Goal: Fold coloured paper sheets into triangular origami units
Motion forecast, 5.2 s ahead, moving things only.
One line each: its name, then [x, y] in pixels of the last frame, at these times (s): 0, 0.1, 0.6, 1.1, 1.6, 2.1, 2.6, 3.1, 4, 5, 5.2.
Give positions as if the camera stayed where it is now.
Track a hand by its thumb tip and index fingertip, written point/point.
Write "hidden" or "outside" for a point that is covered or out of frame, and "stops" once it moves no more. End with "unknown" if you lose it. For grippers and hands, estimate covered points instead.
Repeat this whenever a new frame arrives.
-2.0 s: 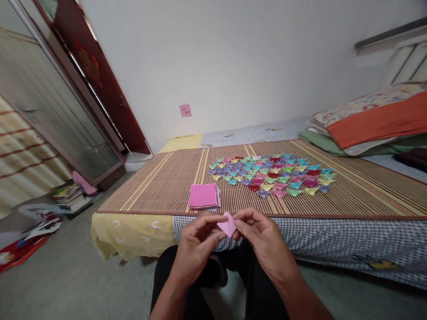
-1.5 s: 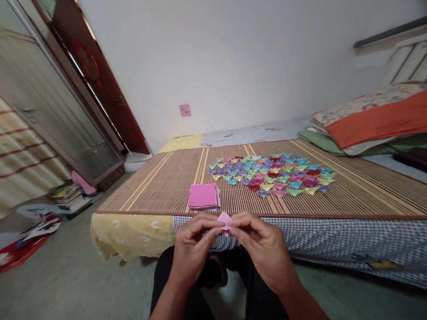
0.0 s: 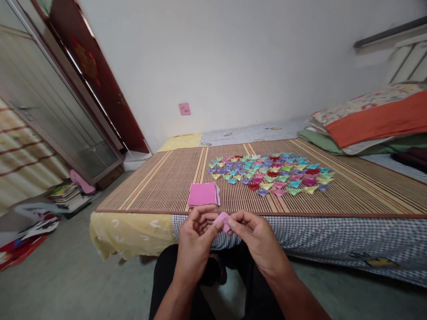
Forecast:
light pink folded origami piece: [223, 221] [225, 221] [226, 221] [224, 223] [224, 235] [225, 222] [226, 217] [223, 222] [221, 222] [222, 219] [222, 217]
left hand: [225, 219]/[219, 211] [227, 218]/[225, 222] [227, 221]/[225, 228] [230, 221]/[226, 229] [230, 232]/[223, 243] [231, 224]/[224, 233] [230, 221]/[228, 220] [228, 220]/[229, 222] [220, 220]/[225, 223] [227, 218]/[227, 225] [227, 217]/[225, 223]

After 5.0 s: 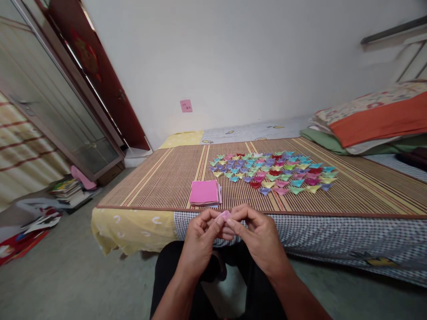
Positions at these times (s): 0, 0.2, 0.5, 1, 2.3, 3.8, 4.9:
light pink folded origami piece: [225, 216] [225, 214] [225, 213] [223, 216] [229, 217] [231, 221] [237, 229]
left hand: [231, 216]/[230, 222] [230, 214]/[228, 221] [228, 212]/[227, 218] [230, 211]/[224, 226] [229, 213]/[223, 229] [231, 218]/[229, 220] [244, 222]/[236, 231]
right hand: [228, 219]/[232, 226] [228, 216]/[232, 224] [228, 213]/[232, 215] [226, 214]/[232, 232] [231, 214]/[236, 230] [239, 221]/[236, 233] [243, 223]/[246, 235]

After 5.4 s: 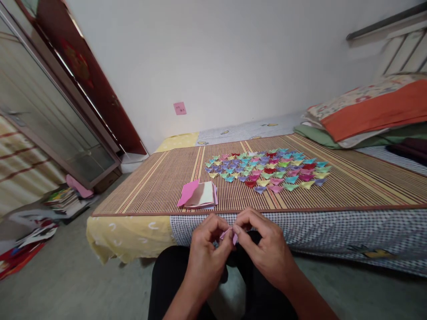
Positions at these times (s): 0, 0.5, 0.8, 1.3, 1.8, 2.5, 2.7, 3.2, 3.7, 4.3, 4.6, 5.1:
light pink folded origami piece: [230, 236] [228, 231] [224, 229] [202, 193] [213, 166] [225, 170] [225, 170] [227, 174] [222, 170] stops
left hand: [233, 229]/[233, 240] [230, 224]/[231, 231] [227, 226]/[230, 228] [204, 187]/[205, 189] [212, 162]/[210, 165] [225, 169]/[227, 171] [225, 170]/[227, 171] [227, 169]/[228, 169] [223, 166]/[221, 166] [220, 165]/[223, 170] stops
right hand: [237, 225]/[238, 237] [242, 222]/[242, 232] [237, 223]/[235, 230] [225, 194]/[224, 199] [229, 163]/[229, 167] [229, 166]/[228, 168] [230, 165]/[229, 168] [230, 169]/[226, 172] [225, 170]/[226, 171] [226, 167]/[226, 172] stops

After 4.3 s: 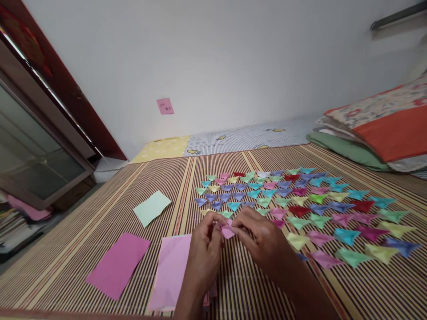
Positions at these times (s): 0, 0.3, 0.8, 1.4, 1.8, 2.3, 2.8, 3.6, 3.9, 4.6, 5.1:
light pink folded origami piece: [227, 230] [227, 232] [229, 232] [229, 231] [228, 225] [235, 223] [236, 224] [231, 231] stops
left hand: [223, 219]/[227, 229] [230, 228]/[232, 228] [229, 226]/[230, 235] [228, 225]/[232, 235] [225, 223]/[230, 231] [228, 226]/[237, 229] [230, 225]/[238, 227] [233, 228]/[236, 233] [234, 231]/[239, 232] [231, 233]/[236, 238] [228, 234]/[233, 241]
right hand: [235, 224]/[236, 237] [236, 224]/[236, 237] [236, 223]/[235, 236] [237, 221]/[238, 230] [241, 221]/[234, 222] [245, 222]/[244, 226] [246, 223]/[245, 229] [239, 222]/[237, 232] [240, 225]/[236, 229] [240, 227]/[238, 235] [239, 227]/[238, 236]

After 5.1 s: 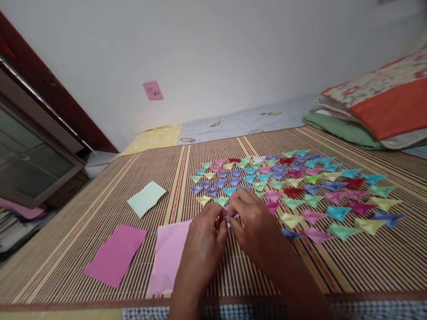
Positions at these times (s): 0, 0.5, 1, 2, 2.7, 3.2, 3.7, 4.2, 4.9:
light pink folded origami piece: [228, 218] [227, 213] [227, 215] [224, 214] [215, 219] [211, 222] [213, 221] [215, 219] [208, 215]
left hand: [223, 219]/[228, 225] [223, 213]/[228, 220] [224, 214]/[228, 221] [219, 200]/[221, 197] [208, 197]/[222, 197] [207, 198]/[216, 204] [209, 202]/[214, 205] [208, 199]/[219, 203] [195, 200]/[212, 198]
right hand: [233, 212]/[233, 220] [235, 210]/[230, 215] [234, 206]/[231, 218] [231, 210]/[223, 213] [218, 213]/[214, 218] [213, 213]/[212, 219] [216, 211]/[213, 220] [216, 213]/[212, 219] [221, 212]/[217, 215]

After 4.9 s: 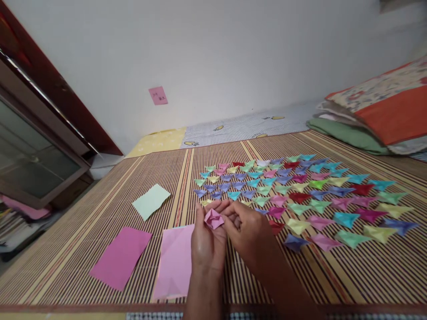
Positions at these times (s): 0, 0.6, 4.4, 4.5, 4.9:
light pink folded origami piece: [214, 219] [262, 218] [248, 228] stops
magenta paper sheet: [121, 258] [121, 258] [157, 250] [170, 244] [232, 203]
left hand: [201, 203]/[219, 202] [173, 202]/[180, 198] [137, 273]/[145, 255] [155, 264]/[160, 248] [217, 203]/[215, 200]
right hand: [228, 216]/[224, 219] [275, 218]/[274, 225] unknown

